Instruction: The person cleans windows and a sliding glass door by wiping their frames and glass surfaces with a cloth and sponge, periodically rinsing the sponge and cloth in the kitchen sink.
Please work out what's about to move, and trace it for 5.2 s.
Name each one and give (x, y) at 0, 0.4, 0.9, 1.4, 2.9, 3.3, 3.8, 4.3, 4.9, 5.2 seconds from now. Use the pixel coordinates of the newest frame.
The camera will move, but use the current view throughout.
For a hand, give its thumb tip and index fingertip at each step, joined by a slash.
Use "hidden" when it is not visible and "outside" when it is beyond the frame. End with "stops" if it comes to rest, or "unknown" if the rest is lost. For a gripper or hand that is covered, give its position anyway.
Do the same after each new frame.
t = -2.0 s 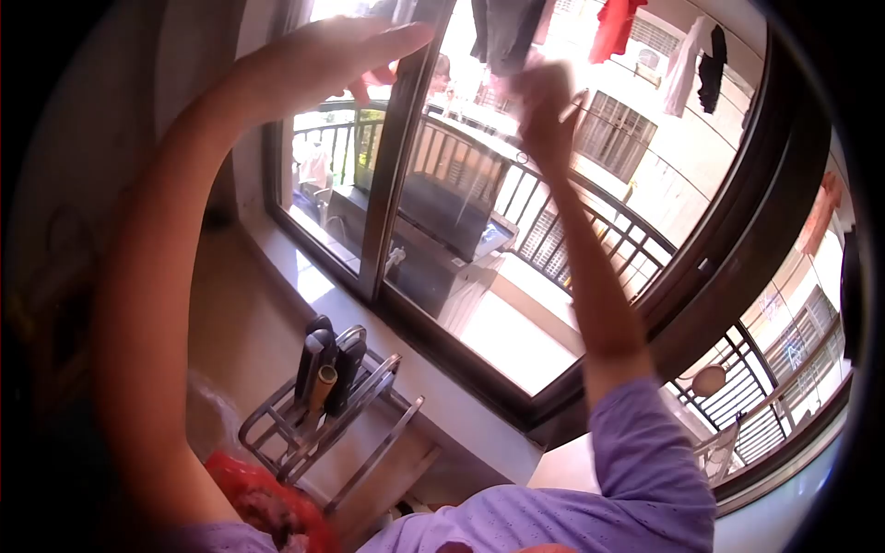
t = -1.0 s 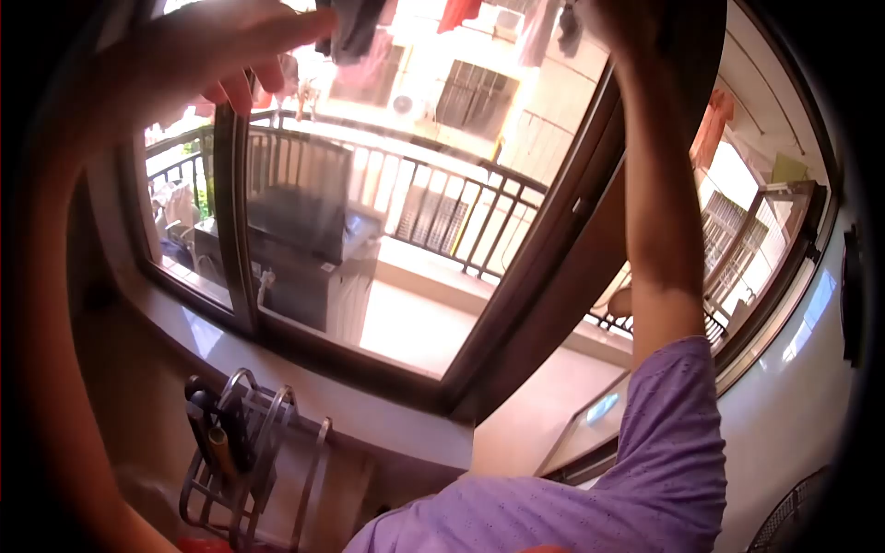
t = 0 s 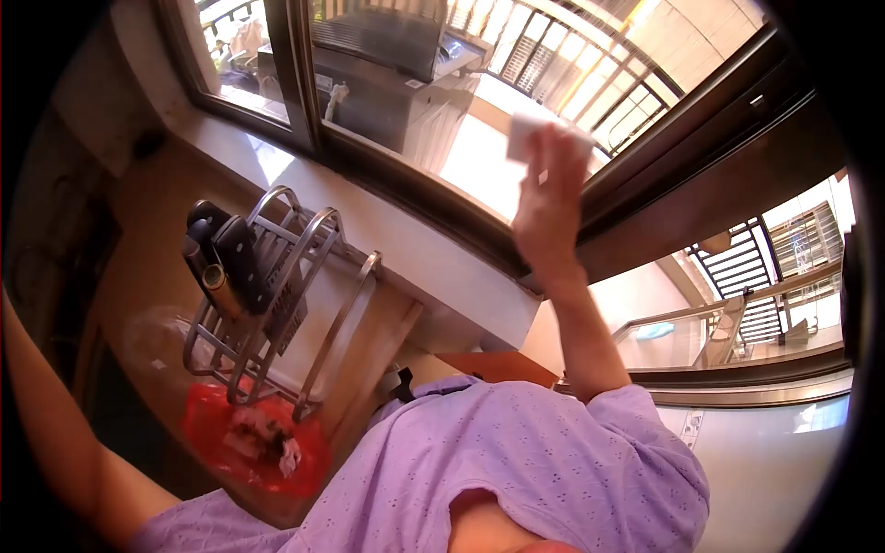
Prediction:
white sponge: (542, 141) (453, 90) (366, 111) (407, 148) (534, 474) outside outside (107, 523) (53, 365) (56, 342)
right hand: (534, 184)/(539, 142) (452, 126)/(434, 87) (370, 138)/(347, 114) (409, 177)/(397, 158) (558, 451)/(530, 464) outside (157, 518)/(150, 509) (78, 481)/(80, 477) (62, 314)/(67, 312) (63, 248)/(68, 240)

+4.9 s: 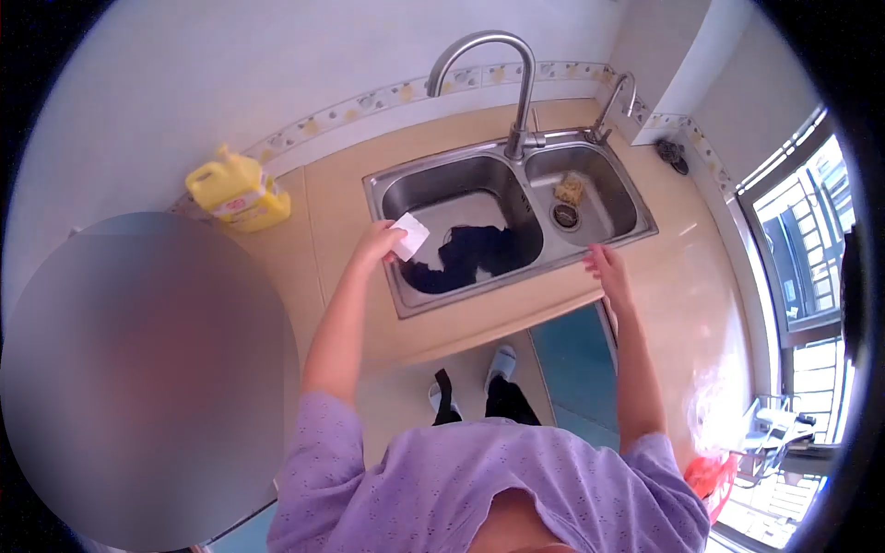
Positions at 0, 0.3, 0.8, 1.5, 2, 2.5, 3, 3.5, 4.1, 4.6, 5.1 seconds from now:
white sponge: (408, 235) (422, 204) (419, 191) (417, 204) (411, 204) (419, 200) (422, 213) (418, 214) (433, 205) (475, 205) (450, 206)
left hand: (404, 234)/(404, 232) (422, 199)/(415, 196) (418, 185)/(409, 184) (418, 201)/(413, 201) (407, 201)/(406, 204) (408, 197)/(416, 201) (412, 212)/(417, 215) (413, 209)/(408, 205) (432, 204)/(423, 196) (483, 217)/(467, 200) (452, 191)/(458, 197)
right hand: (594, 246)/(588, 246) (547, 127)/(551, 126) (530, 112)/(529, 112) (534, 113)/(533, 115) (534, 114)/(533, 115) (534, 114)/(535, 115) (535, 115)/(535, 115) (534, 113)/(534, 113) (528, 116)/(531, 110) (488, 174)/(468, 194) (454, 186)/(451, 197)

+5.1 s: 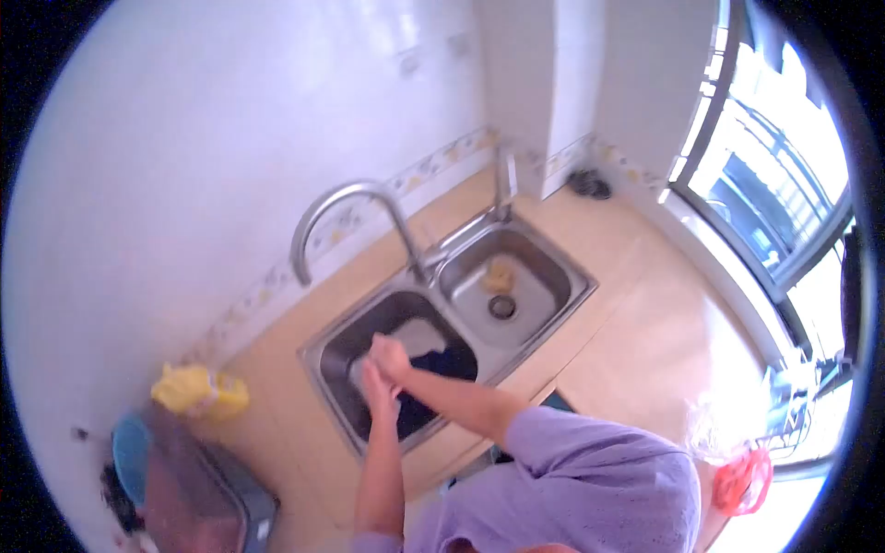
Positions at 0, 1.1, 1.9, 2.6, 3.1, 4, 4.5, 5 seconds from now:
white sponge: (375, 365) (373, 374) (342, 359) (377, 359) outside hidden hidden hidden
left hand: (366, 359)/(378, 355) (373, 361)/(382, 361) (351, 332)/(354, 339) (396, 363)/(381, 340) unknown
right hand: (373, 341)/(377, 350) (373, 357)/(374, 375) (406, 398)/(397, 381) outside/(526, 538) unknown

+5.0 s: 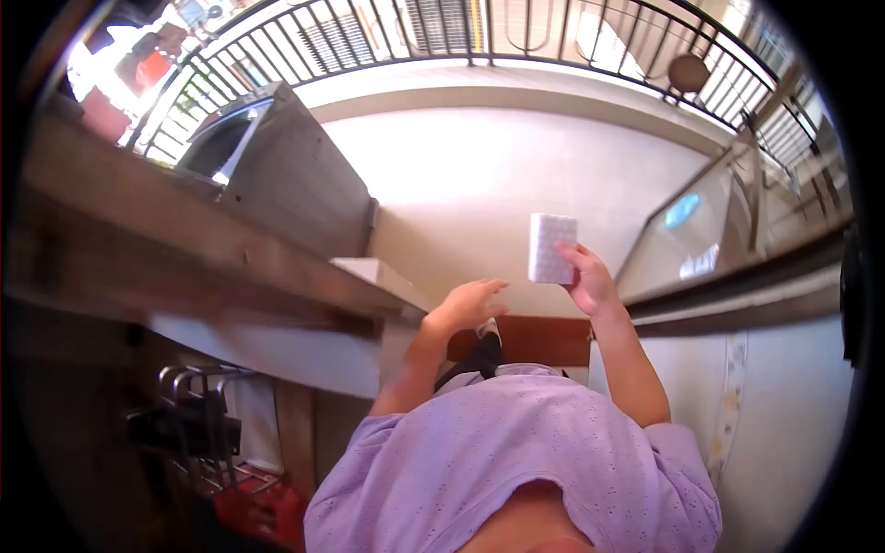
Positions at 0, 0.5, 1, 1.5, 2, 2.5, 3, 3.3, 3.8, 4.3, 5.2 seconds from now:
white sponge: (552, 249) (466, 114) (415, 115) (292, 164) hidden hidden hidden hidden hidden hidden hidden
left hand: (502, 306)/(502, 284) (452, 199)/(443, 190) (339, 108)/(319, 85) unknown
right hand: (564, 243)/(554, 237) (470, 103)/(461, 111) (415, 106)/(408, 116) (284, 152)/(279, 176) unknown

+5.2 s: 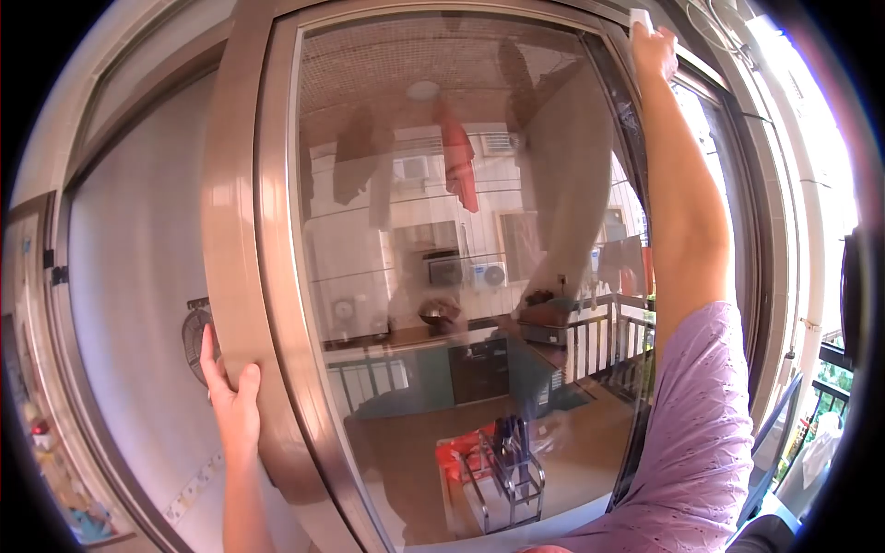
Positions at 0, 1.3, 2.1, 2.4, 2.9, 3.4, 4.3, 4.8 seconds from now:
white sponge: (642, 25) hidden hidden (251, 133) (328, 452) (405, 453) (650, 159) (629, 254)
left hand: (249, 363)/(204, 326) (249, 362)/(210, 327) (256, 363)/(206, 329) (254, 360)/(204, 327) (242, 362)/(208, 331) (340, 456)/(323, 380) (248, 389)/(199, 332) (283, 387)/(225, 345)
right hand: (638, 23)/(663, 30) outside (273, 52)/(276, 38) (258, 148)/(264, 115) (352, 490)/(334, 468) (475, 480)/(427, 452) (643, 173)/(666, 150) (630, 281)/(637, 256)

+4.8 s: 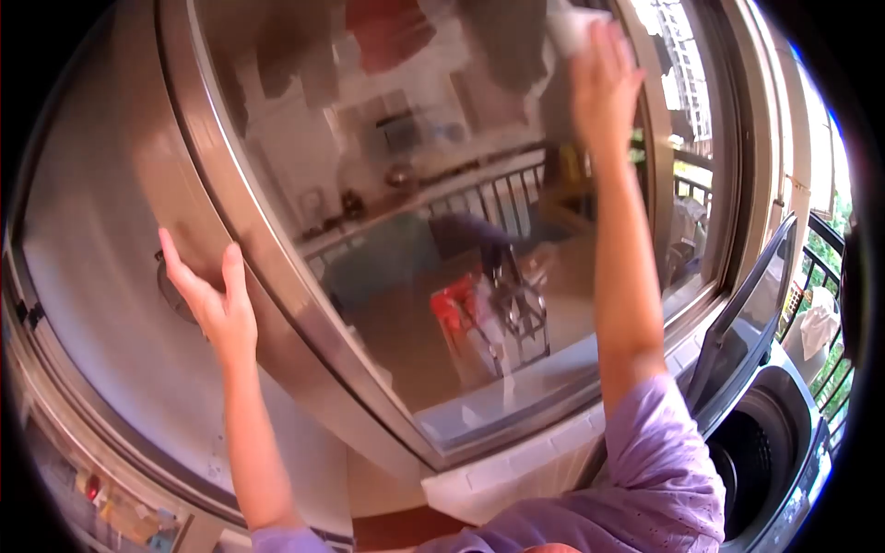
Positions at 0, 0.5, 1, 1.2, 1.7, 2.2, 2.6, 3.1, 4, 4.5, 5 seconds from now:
white sponge: (578, 33) (569, 175) (544, 221) (441, 421) (344, 307) (334, 332) (496, 382) (511, 373) (570, 317) (482, 208) (645, 275)
left hand: (229, 244)/(165, 231) (243, 243)/(171, 238) (247, 253)/(173, 244) (264, 251)/(173, 238) (276, 250)/(178, 238) (267, 252)/(175, 243) (270, 252)/(170, 236) (257, 247)/(204, 227) (267, 246)/(187, 221) (267, 249)/(183, 221) (260, 247)/(192, 223)
right hand: (586, 58)/(588, 36) (480, 295)/(465, 277) (535, 252)/(546, 216) (459, 440)/(428, 431) (388, 324)/(352, 303) (371, 343)/(335, 332) (509, 400)/(494, 389) (521, 395)/(513, 378) (558, 344)/(582, 318) (492, 248)/(482, 220) (633, 295)/(649, 273)

